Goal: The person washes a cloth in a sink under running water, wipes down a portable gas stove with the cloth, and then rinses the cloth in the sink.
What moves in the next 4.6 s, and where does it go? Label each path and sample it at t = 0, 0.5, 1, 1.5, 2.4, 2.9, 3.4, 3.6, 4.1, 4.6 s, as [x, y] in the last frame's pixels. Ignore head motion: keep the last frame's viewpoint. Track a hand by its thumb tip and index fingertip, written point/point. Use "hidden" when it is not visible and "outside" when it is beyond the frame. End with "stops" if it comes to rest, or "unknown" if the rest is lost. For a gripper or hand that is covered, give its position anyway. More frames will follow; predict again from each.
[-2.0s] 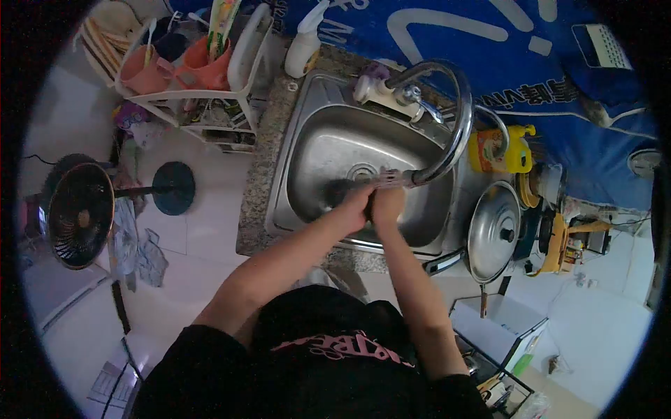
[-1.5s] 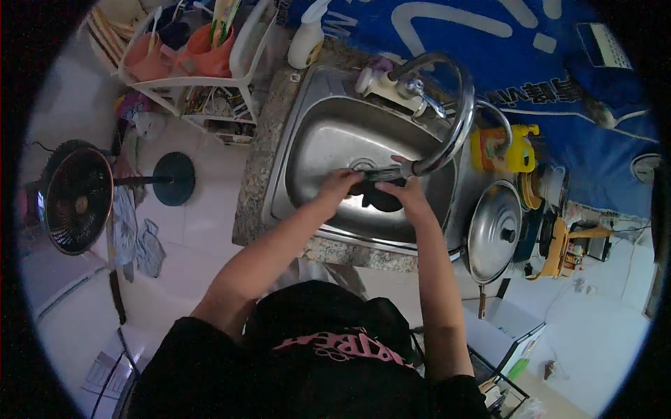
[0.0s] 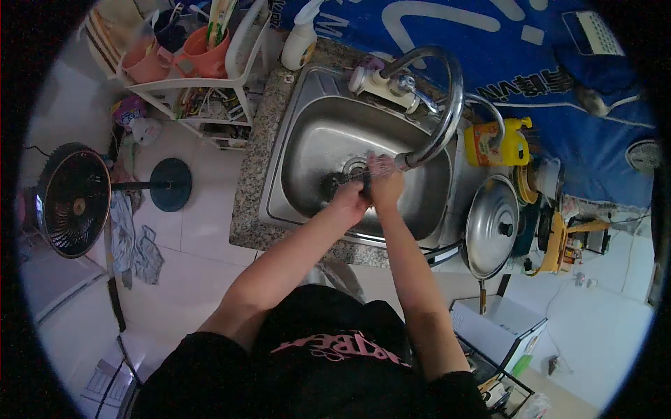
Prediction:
dark blue cloth: [364, 186] [359, 180] [368, 183] [369, 180] [369, 182] [353, 176] [356, 188] [356, 164] [350, 175] [340, 184]
left hand: [360, 176]/[366, 174] [351, 163]/[365, 166] [357, 170]/[374, 180] [365, 164]/[370, 162] [358, 168]/[355, 169] [324, 149]/[328, 152] [351, 169]/[358, 170] [351, 173]/[358, 172] [340, 176]/[346, 172] [341, 168]/[341, 167]
right hand: [371, 161]/[377, 166] [360, 177]/[364, 163] [368, 165]/[365, 165] [379, 169]/[379, 155] [395, 190]/[403, 179] [384, 183]/[393, 176] [371, 191]/[373, 187] [371, 179]/[377, 172] [367, 183]/[374, 177] [365, 193]/[364, 186]

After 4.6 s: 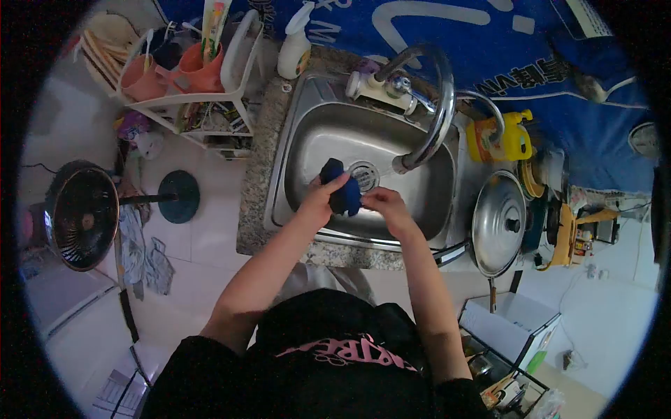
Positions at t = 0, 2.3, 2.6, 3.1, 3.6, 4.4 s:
dark blue cloth: [342, 190] [355, 198] [356, 175] [359, 189] [357, 177] [375, 184]
left hand: [342, 174]/[342, 172] [353, 186]/[362, 184] [356, 176]/[372, 176] [359, 171]/[372, 174] [360, 167]/[369, 174] [369, 173]/[379, 178]
right hand: [368, 197]/[367, 190] [361, 178]/[368, 178] [355, 180]/[359, 171] [359, 170]/[369, 160] [366, 167]/[366, 169] [374, 174]/[378, 162]

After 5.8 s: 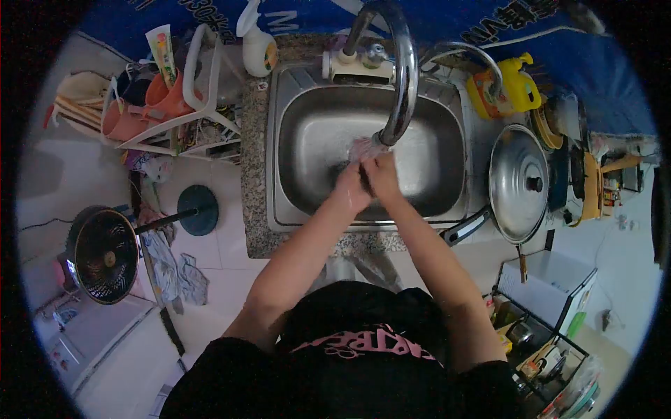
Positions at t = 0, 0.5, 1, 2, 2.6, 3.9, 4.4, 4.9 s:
dark blue cloth: [364, 176] [364, 169] [354, 172] [360, 165] [352, 173] [351, 185] [366, 180] [365, 184]
chrome faucet lever: [419, 67] [395, 60] [389, 73] stops
left hand: [355, 153]/[371, 153] [356, 145]/[368, 148] [355, 150]/[363, 154] [349, 155]/[386, 164] [332, 159]/[363, 165] [338, 165]/[335, 163] [345, 160]/[343, 148] [366, 189]/[368, 164]
right hand: [361, 161]/[360, 150] [404, 83]/[413, 60] [387, 153]/[390, 132] [342, 159]/[347, 147] [354, 134]/[348, 147] [372, 177]/[377, 166] [398, 170]/[399, 160] [374, 182]/[375, 167]

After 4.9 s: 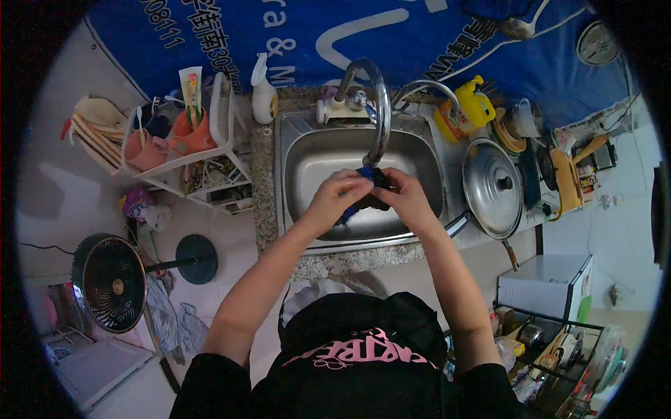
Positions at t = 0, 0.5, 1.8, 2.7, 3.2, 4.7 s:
dark blue cloth: [367, 193] [369, 193] [353, 191] [351, 210] [349, 188] [354, 210]
left hand: [368, 195]/[367, 178] [363, 198]/[369, 203] [347, 191]/[343, 189] [362, 207]/[357, 212] [346, 180]/[356, 167] [356, 198]/[359, 189]
right hand: [374, 191]/[372, 181] [400, 181]/[400, 168] [351, 203]/[356, 201] [369, 201]/[365, 193] [338, 197]/[347, 198] [364, 195]/[362, 184]

